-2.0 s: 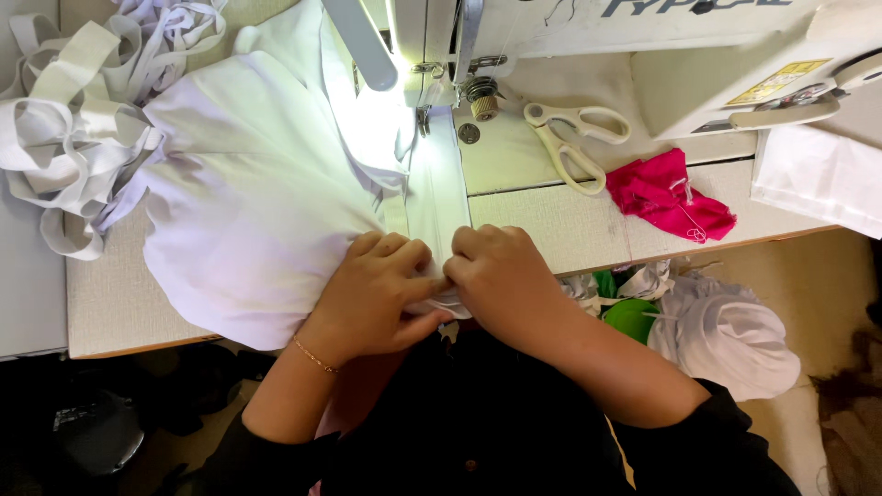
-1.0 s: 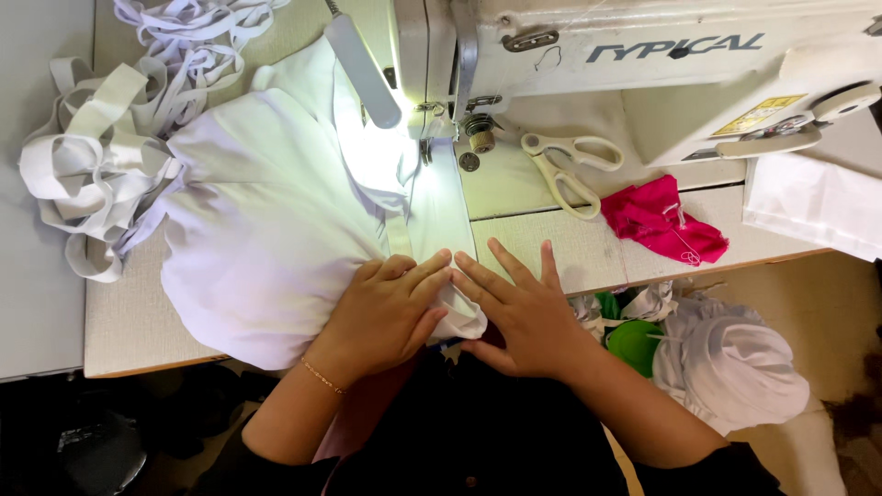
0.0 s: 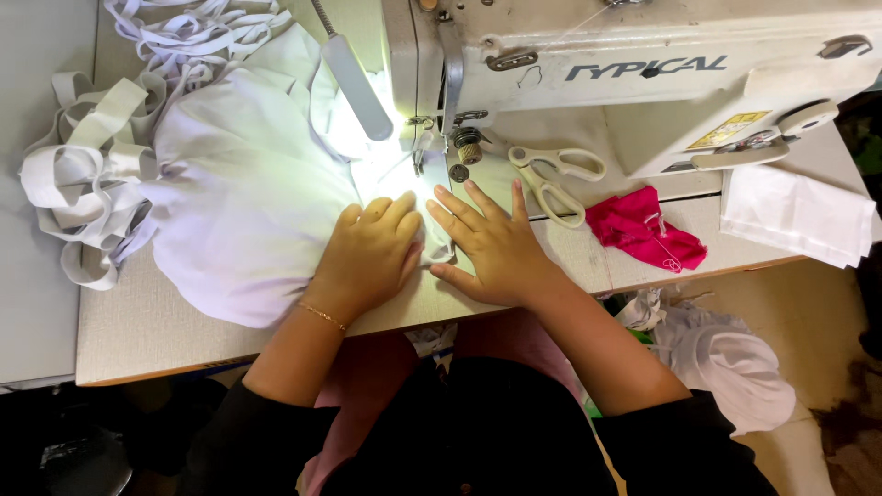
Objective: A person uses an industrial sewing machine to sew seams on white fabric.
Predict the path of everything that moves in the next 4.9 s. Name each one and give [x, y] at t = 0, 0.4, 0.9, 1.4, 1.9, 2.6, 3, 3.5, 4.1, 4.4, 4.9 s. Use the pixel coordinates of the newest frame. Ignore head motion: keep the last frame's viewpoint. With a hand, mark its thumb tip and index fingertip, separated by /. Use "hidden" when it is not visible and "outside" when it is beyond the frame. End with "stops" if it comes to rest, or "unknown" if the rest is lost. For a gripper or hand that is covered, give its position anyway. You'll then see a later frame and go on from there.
white fabric garment: [283, 186] [283, 190] [291, 197] [302, 197] [298, 206] [297, 212] [296, 218] stops
left hand: [421, 248]/[419, 215] [368, 252]/[364, 221] [381, 311]/[367, 297] [356, 322]/[356, 274] [307, 272]/[327, 249] [393, 212]/[391, 209] [439, 302]/[440, 300] [447, 315]/[448, 316] [422, 314]/[433, 286] [425, 323]/[432, 299] [433, 316]/[432, 289]
right hand: [430, 270]/[430, 207] [406, 289]/[403, 266] [397, 293]/[394, 260] [452, 316]/[444, 263] [460, 326]/[458, 325] [451, 277]/[468, 244] [456, 278]/[466, 273] [450, 289]/[451, 296] [479, 288]/[465, 282] [465, 296]/[439, 289] [464, 326]/[433, 295]

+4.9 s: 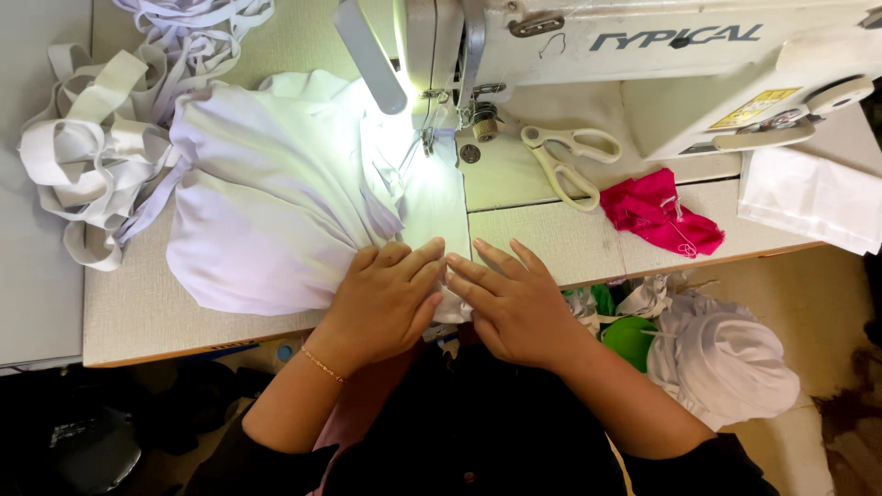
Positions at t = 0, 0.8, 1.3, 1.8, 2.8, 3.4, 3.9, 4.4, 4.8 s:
white fabric garment: [306, 196] [286, 164] [289, 155] [309, 164] [268, 203] [270, 200] [246, 194] [272, 226] [268, 224]
left hand: [442, 296]/[440, 269] [433, 223]/[440, 194] [395, 207]/[376, 148] [384, 237]/[374, 244] [348, 233]/[379, 200] [402, 210]/[408, 150] [326, 167]/[311, 152] [448, 271]/[444, 273] [468, 299]/[461, 305]
right hand: [473, 308]/[441, 276] [459, 239]/[439, 203] [469, 211]/[457, 188] [403, 264]/[404, 245] [451, 335]/[422, 332] [471, 238]/[494, 213] [450, 261]/[458, 261] [462, 274]/[473, 279] [462, 270]/[471, 274]

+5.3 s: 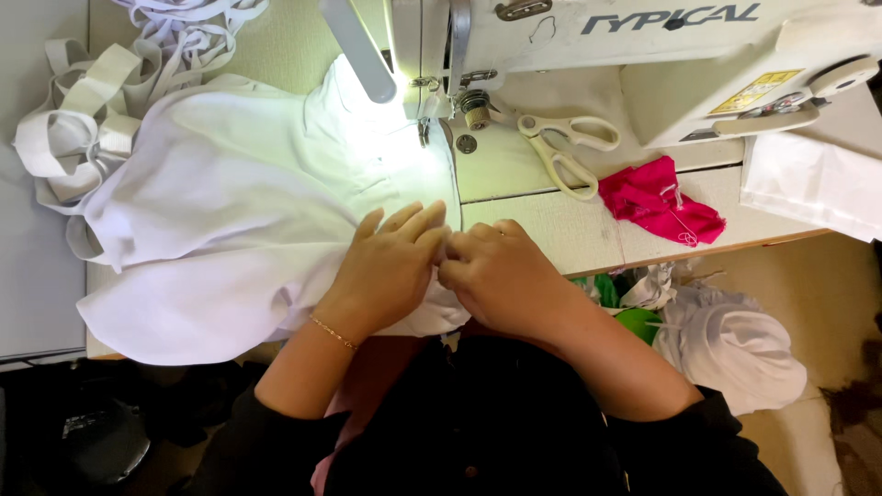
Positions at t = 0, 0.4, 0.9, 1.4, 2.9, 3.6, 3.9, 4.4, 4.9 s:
white fabric garment: [269, 220] [274, 220] [277, 219] [273, 220] [272, 196] [286, 203] [274, 201] [261, 196] [257, 203]
left hand: [428, 260]/[440, 238] [434, 271]/[447, 250] [430, 273]/[436, 254] [434, 280]/[443, 262] [434, 220]/[422, 203] [405, 259]/[404, 261] [414, 268]/[399, 225] [334, 261]/[315, 250] [264, 236]/[252, 220]
right hand: [452, 275]/[452, 276] [475, 254]/[459, 251] [476, 271]/[452, 268] [472, 298]/[441, 267] [475, 227]/[448, 190] [498, 213]/[492, 194] [427, 249]/[429, 233] [440, 242]/[447, 212] [551, 180]/[551, 207]

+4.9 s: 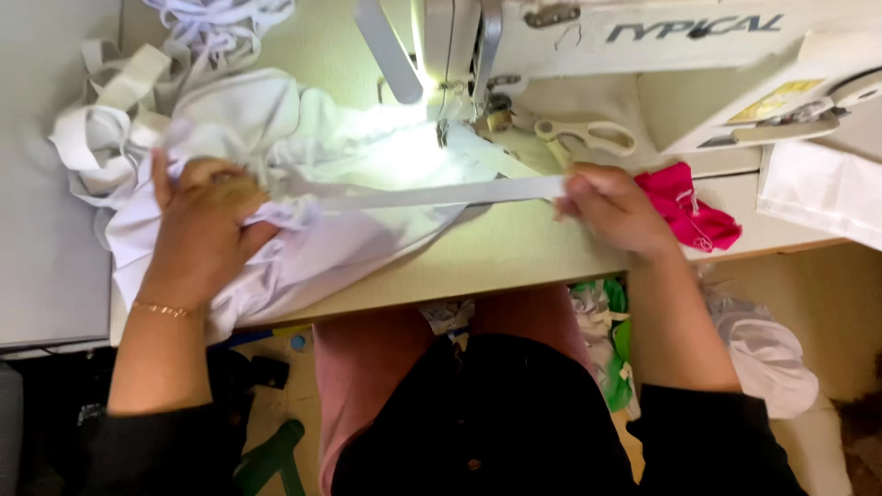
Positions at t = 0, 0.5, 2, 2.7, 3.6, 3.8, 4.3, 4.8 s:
white fabric garment: [276, 200] [299, 191] [287, 222] stops
left hand: [280, 232]/[269, 217] [325, 266]/[298, 189] [464, 277]/[459, 264] [474, 291]/[476, 290] [448, 261]/[464, 241] [446, 262]/[455, 243] [443, 263]/[456, 221] [440, 251]/[454, 212]
right hand: [567, 184]/[566, 210] [407, 245]/[412, 193] [505, 238]/[500, 230] [476, 239]/[490, 256] [495, 263]/[478, 252] [493, 269]/[460, 251] [493, 275]/[461, 253] [491, 270]/[463, 244]

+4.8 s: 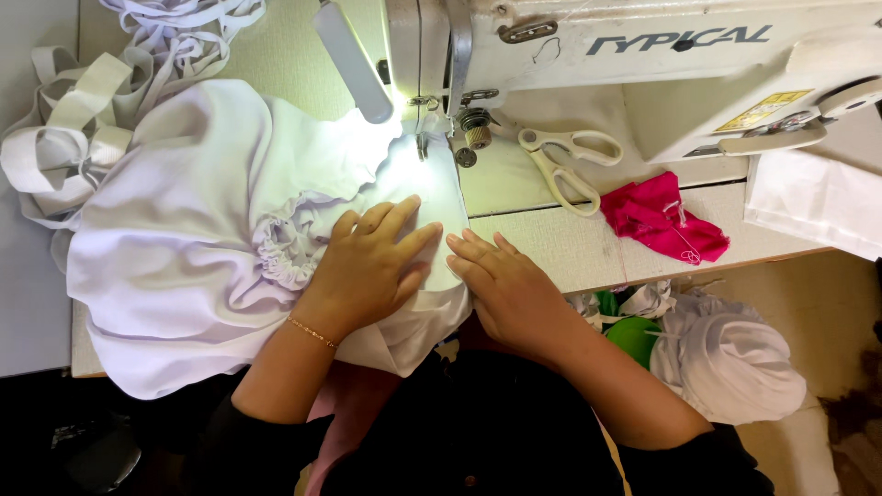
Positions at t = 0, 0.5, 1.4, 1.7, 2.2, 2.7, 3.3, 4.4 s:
white fabric garment: [262, 237] [261, 230] [262, 220] [268, 227] [282, 244] [278, 239] stops
left hand: [424, 268]/[438, 226] [423, 241]/[435, 202] [404, 262]/[390, 250] [394, 283]/[387, 271] [465, 280]/[462, 286] [467, 305]/[453, 300] [442, 288]/[456, 262] [443, 297]/[444, 254]
right hand: [477, 286]/[448, 260] [472, 262]/[444, 236] [429, 292]/[420, 264] [457, 288]/[495, 299] [473, 264]/[482, 263] [459, 273]/[468, 272] [484, 268]/[459, 261] [478, 300]/[441, 272]

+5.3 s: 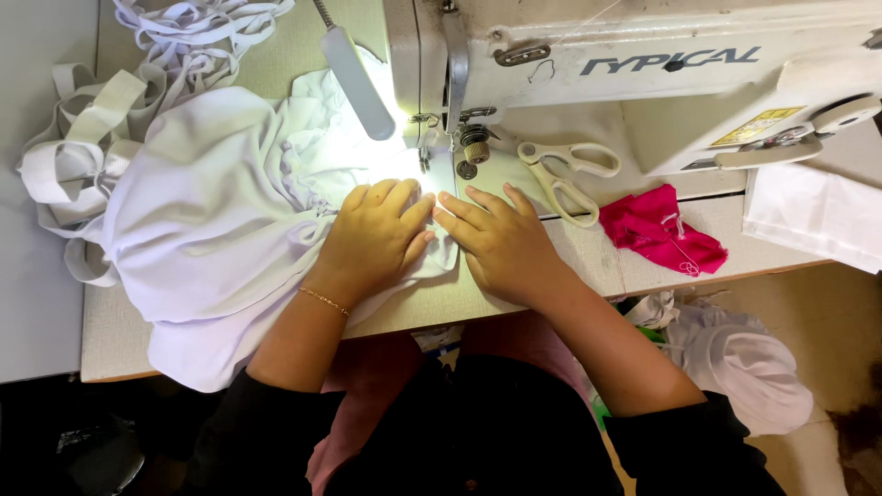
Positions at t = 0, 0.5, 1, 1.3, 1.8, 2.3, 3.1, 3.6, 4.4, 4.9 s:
white fabric garment: [269, 223] [271, 227] [276, 229] [275, 230] [266, 228] [272, 231] [260, 232] [267, 245] [274, 237] [278, 235]
left hand: [433, 232]/[435, 197] [397, 239]/[376, 218] [296, 263]/[255, 250] [347, 291]/[331, 291] [310, 247]/[279, 244] [256, 293]/[242, 217] [346, 237]/[320, 184] [456, 290]/[462, 287] [430, 289]/[449, 255] [423, 289]/[442, 251]
right hand: [476, 241]/[434, 213] [480, 242]/[449, 211] [478, 216]/[488, 226] [409, 292]/[376, 256] [428, 225]/[425, 219] [411, 275]/[404, 260] [446, 267]/[459, 271] [477, 269]/[490, 288] [466, 299]/[474, 310] [482, 297]/[455, 280]

